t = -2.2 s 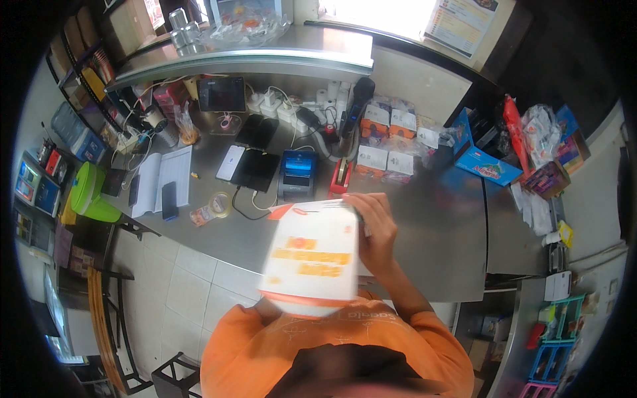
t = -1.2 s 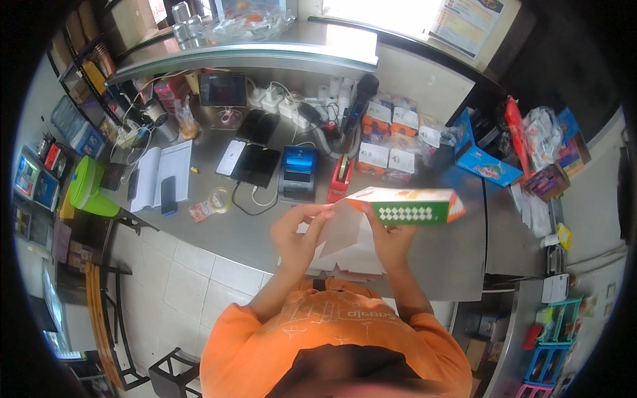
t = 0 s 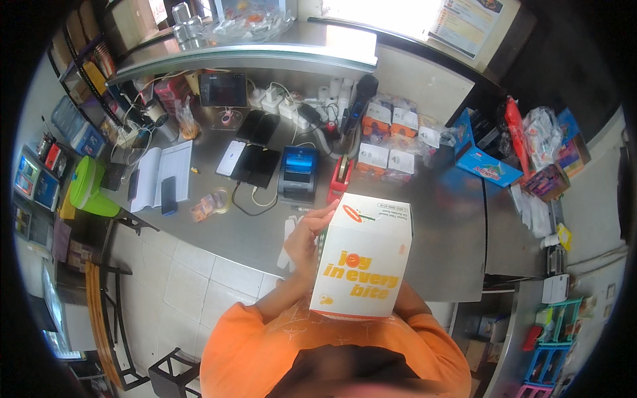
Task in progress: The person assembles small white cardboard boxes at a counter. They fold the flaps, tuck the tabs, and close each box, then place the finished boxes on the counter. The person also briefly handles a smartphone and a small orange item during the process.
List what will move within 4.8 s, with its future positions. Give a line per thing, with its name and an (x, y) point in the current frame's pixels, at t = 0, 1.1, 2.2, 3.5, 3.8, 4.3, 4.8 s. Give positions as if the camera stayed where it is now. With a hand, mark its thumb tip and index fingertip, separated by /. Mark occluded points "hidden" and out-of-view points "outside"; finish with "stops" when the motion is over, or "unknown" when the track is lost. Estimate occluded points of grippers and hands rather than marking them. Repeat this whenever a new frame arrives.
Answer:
printed white, orange and yellow cardboard box: (362, 255) (281, 222) (258, 222) (209, 281) (292, 293) (311, 286) (345, 243)
left hand: (345, 227)/(334, 217) (337, 214)/(337, 202) (347, 223)/(342, 212) (338, 229)/(339, 224) (341, 240)/(343, 234) (340, 234)/(341, 227) (342, 231)/(351, 227)
right hand: (340, 246)/(342, 222) (361, 213)/(360, 206) (355, 221)/(358, 207) (366, 220)/(365, 219) (366, 218)/(367, 212) (352, 231)/(354, 225) (383, 200)/(383, 185)

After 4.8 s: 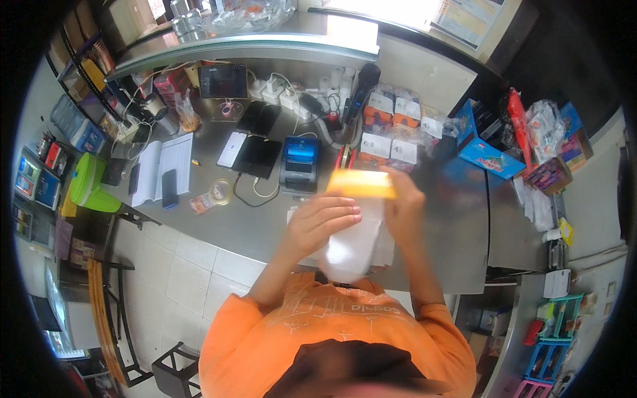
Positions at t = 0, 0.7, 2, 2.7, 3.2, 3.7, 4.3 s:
printed white, orange and yellow cardboard box: (356, 217) (362, 196) (407, 205) (414, 210) stops
printed white, orange and green cardboard box blank: hidden hidden (349, 233) (350, 234) (362, 200) (337, 199) (338, 202)
left hand: (345, 220)/(354, 216) (334, 208)/(339, 196) (312, 201)/(317, 194) (306, 214)/(308, 204) (337, 215)/(341, 201) (339, 209)/(326, 193) (343, 213)/(335, 197)
right hand: (386, 189)/(387, 174) (372, 219)/(367, 203) (408, 222)/(423, 220) (333, 213)/(329, 208) (351, 194)/(351, 188) (346, 197)/(347, 193) (349, 208)/(350, 202)

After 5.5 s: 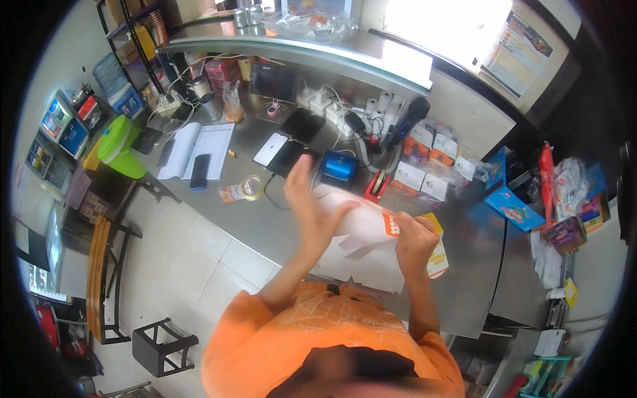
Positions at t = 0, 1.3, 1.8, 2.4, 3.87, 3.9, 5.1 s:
printed white, orange and green cardboard box blank: (363, 223) (395, 226) (389, 226) (404, 244) (414, 264) (414, 263) (424, 247)
blue smartphone: (200, 171) (198, 175) (201, 179) (229, 195) (337, 238) stops
left hand: (345, 193)/(326, 172) (206, 178)/(187, 169) (210, 179)/(192, 177) (225, 186)/(231, 186) (404, 261)/(413, 251) (405, 261)/(412, 251) (400, 252)/(398, 242)
right hand: (399, 223)/(396, 216) (416, 213)/(423, 214) (409, 217)/(416, 216) (421, 243)/(425, 241) (429, 253)/(431, 252) (428, 255)/(430, 252) (406, 254)/(417, 243)

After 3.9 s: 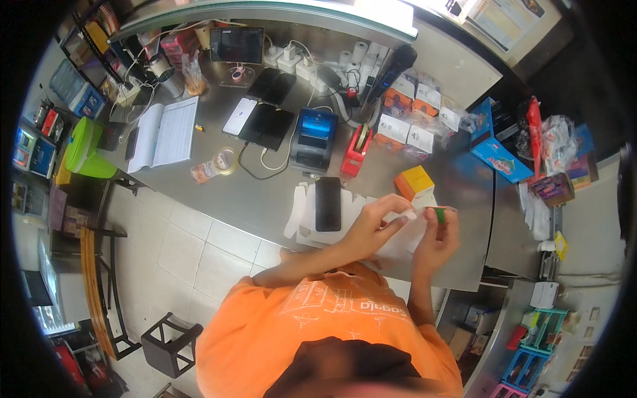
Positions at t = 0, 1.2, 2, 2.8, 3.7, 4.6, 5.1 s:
printed white, orange and green cardboard box blank: (418, 225) (428, 207) (364, 178) (203, 240) (121, 300) (78, 247) (72, 213)
blue smartphone: (327, 204) (327, 204) hidden (331, 194) (181, 162) (155, 120) (155, 120)
left hand: (404, 220)/(411, 209) (400, 211)/(397, 202) (347, 170)/(349, 155) (155, 247)/(174, 254) (104, 323)/(111, 318) (59, 253)/(66, 259) (60, 211)/(63, 220)
right hand: (429, 212)/(431, 209) (403, 212)/(414, 199) (354, 193)/(357, 192) (323, 213)/(344, 188) (197, 176)/(207, 150) (153, 97)/(152, 91) (141, 138)/(137, 126)

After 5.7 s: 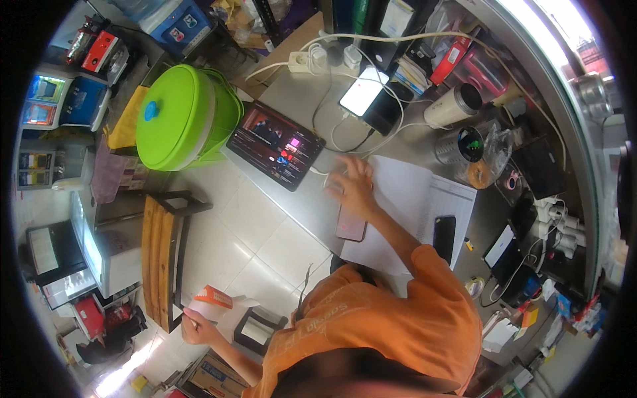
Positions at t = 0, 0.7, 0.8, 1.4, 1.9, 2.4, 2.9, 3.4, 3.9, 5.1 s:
printed white, orange and green cardboard box blank: (217, 306) (217, 299) (217, 301) (241, 348) (308, 348) (439, 328) (470, 322) (458, 331) (442, 341) (463, 322)
blue smartphone: (444, 239) (443, 238) (442, 238) (439, 262) (483, 320) (521, 313) (518, 308) (507, 321) (479, 318) (484, 327)
left hand: (181, 307)/(193, 320) (180, 293)/(191, 307) (181, 293)/(190, 304) (211, 350)/(222, 355) (277, 344)/(278, 347) (441, 318)/(425, 324) (479, 306)/(464, 319) (466, 323)/(448, 331) (449, 333)/(431, 341) (469, 329)/(468, 321)
right hand: (329, 195)/(333, 179) (427, 239)/(451, 235) (426, 246)/(453, 242) (422, 260)/(446, 245) (462, 303)/(493, 300) (495, 305)/(518, 304) (493, 305)/(513, 300) (484, 314)/(502, 313) (462, 313)/(475, 311) (471, 338)/(477, 330)

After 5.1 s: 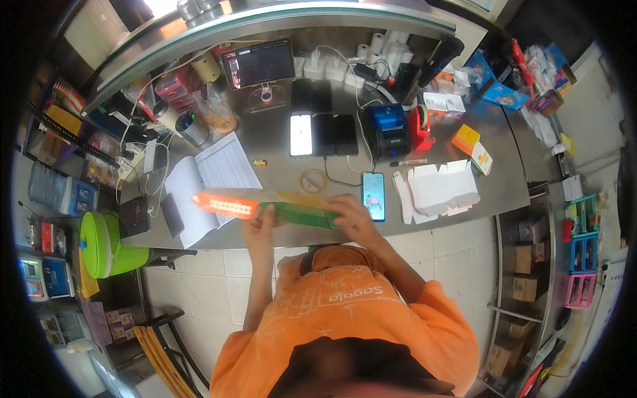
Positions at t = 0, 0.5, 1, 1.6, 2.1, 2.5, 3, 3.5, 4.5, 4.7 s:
printed white, orange and green cardboard box blank: (264, 208) (266, 207) (265, 208) (264, 206) (274, 192) (288, 188) (265, 241) (271, 252) (326, 217) (284, 213)
left hand: (271, 207)/(274, 203) (259, 202)/(264, 196) (264, 204)/(257, 203) (264, 203)/(257, 202) (285, 198)/(279, 191) (277, 196)/(279, 189) (296, 209)/(287, 199) (301, 216)/(291, 205) (291, 204)/(278, 198) (242, 207)/(234, 198)
right hand: (336, 217)/(332, 204) (376, 194)/(382, 184) (375, 204)/(389, 190) (361, 201)/(387, 192) (339, 193)/(332, 184) (333, 202)/(329, 199) (314, 211)/(310, 205) (312, 216)/(309, 212) (341, 213)/(341, 198) (361, 208)/(369, 198)

